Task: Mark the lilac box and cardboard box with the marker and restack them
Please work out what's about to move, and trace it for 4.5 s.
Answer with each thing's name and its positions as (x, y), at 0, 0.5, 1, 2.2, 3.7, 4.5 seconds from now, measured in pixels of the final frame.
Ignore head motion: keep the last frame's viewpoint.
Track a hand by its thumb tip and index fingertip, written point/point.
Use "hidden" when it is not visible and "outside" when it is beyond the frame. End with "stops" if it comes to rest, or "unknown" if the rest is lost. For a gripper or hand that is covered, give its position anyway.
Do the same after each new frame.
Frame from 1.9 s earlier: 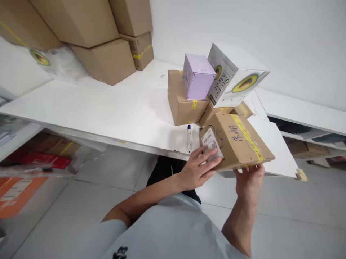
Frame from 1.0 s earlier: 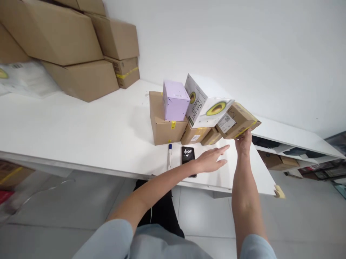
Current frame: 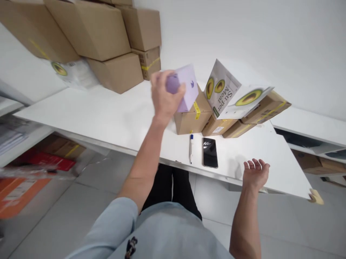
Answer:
lilac box: (184, 87) (158, 148) (160, 147) (169, 148) (176, 147) (165, 147)
left hand: (184, 85)/(173, 74) (159, 167)/(151, 159) (157, 168)/(136, 146) (146, 153)/(150, 148) (158, 160)/(158, 152) (160, 160)/(162, 151)
right hand: (268, 162)/(259, 162) (205, 157)/(204, 157) (175, 142)/(176, 137) (186, 157)/(183, 154) (187, 161)/(188, 156) (171, 163)/(173, 160)

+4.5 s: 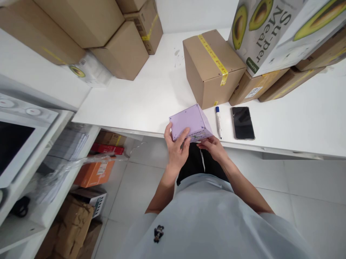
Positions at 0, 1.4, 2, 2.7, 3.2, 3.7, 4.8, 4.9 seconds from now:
lilac box: (190, 125) (196, 124) (198, 122) (198, 122) (197, 122) (197, 120) (200, 123) (200, 123)
white marker with blue cap: (218, 122) (219, 117) (247, 117) (222, 124) (221, 124) (232, 126) (221, 128) (221, 128)
black smartphone: (243, 123) (243, 123) (243, 123) (243, 123) (243, 123) (243, 123) (234, 120) (224, 125)
left hand: (189, 139)/(189, 130) (181, 133)/(181, 138) (191, 135)/(186, 126) (192, 134)/(186, 126) (192, 134)/(186, 126) (191, 132)/(185, 124) (195, 142)/(198, 135) (201, 142)/(206, 131)
right hand: (200, 139)/(200, 136) (219, 127)/(219, 120) (233, 115)/(235, 119) (208, 123)/(206, 126) (208, 123)/(206, 126) (227, 121)/(223, 114) (231, 136)/(250, 120) (219, 144)/(241, 122)

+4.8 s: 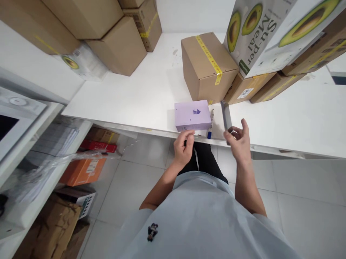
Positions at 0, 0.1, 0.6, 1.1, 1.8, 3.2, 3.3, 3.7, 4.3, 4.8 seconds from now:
lilac box: (192, 115) (192, 115) (192, 115) (192, 115) (192, 115) (192, 115) (192, 115) (191, 111) (181, 115) (189, 111)
black smartphone: (227, 117) (217, 121) (192, 136) (195, 136) (195, 136) (237, 122) stops
left hand: (189, 136)/(192, 130) (195, 136)/(199, 126) (179, 135)/(193, 133) (183, 135)/(195, 133) (183, 135)/(194, 131) (183, 127)/(177, 118) (182, 126)/(179, 119) (175, 121)/(177, 117) (163, 116)/(157, 107) (175, 117)/(169, 112)
right hand: (223, 132)/(241, 119) (212, 139)/(233, 119) (200, 141)/(202, 131) (203, 139)/(206, 133) (202, 140)/(206, 133) (227, 133)/(247, 119) (227, 132)/(244, 119) (206, 131)/(211, 112) (186, 141)/(193, 113) (196, 125)/(201, 111)

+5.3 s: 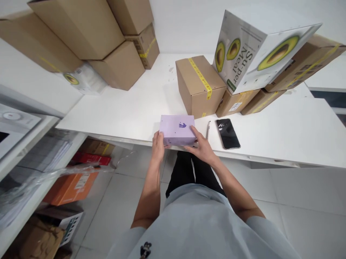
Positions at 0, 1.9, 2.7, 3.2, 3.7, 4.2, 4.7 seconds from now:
lilac box: (177, 129) (263, 105) stops
plain cardboard box with yellow tape: (200, 86) (187, 85) (172, 107) (158, 120) (171, 124) (170, 126) (168, 124)
left hand: (160, 132)/(162, 130) (199, 103)/(187, 87) (182, 131)/(175, 120) (128, 115)/(123, 116) (151, 150)/(145, 149) (121, 144)/(137, 138) (138, 149)/(137, 149)
right hand: (184, 148)/(190, 126) (279, 109)/(275, 113) (198, 125)/(195, 117) (191, 134)/(193, 120) (198, 142)/(204, 127) (211, 134)/(205, 131) (203, 141)/(202, 129)

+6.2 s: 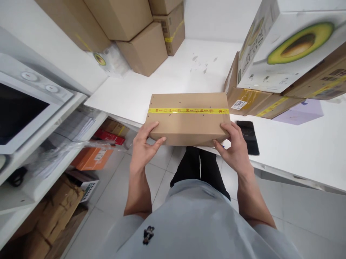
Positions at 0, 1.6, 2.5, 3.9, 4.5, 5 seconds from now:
plain cardboard box with yellow tape: (188, 119) (187, 121) (187, 121) (187, 116) (192, 110) (192, 110)
white marker with blue cap: (223, 144) (223, 144) (252, 135) hidden (218, 145) (213, 150)
left hand: (166, 139)/(158, 124) (182, 140)/(171, 126) (186, 140)/(171, 124) (187, 136)/(173, 123) (183, 131)/(171, 115) (181, 146)/(183, 140)

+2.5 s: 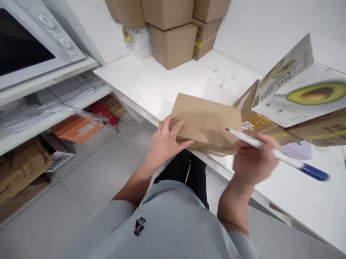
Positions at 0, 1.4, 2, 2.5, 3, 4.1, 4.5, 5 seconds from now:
plain cardboard box with yellow tape: (205, 124) (206, 119) (212, 116) stops
white marker with blue cap: (277, 154) hidden (228, 154) (229, 157) stops
black smartphone: (247, 158) (247, 158) (247, 158) (246, 159) (228, 157) (194, 137) (196, 144) (195, 143)
left hand: (192, 141)/(182, 122) (194, 137)/(185, 121) (192, 132)/(185, 114) (188, 145)/(191, 140) (211, 157)/(220, 148) (180, 139)/(190, 132) (181, 137)/(191, 137) (180, 136)/(190, 137)
right hand: (260, 142)/(255, 139) (224, 133)/(226, 130) (230, 151)/(229, 143) (237, 161)/(261, 160) (211, 167)/(243, 153) (185, 151)/(209, 131) (205, 149)/(207, 141) (203, 148)/(206, 139)

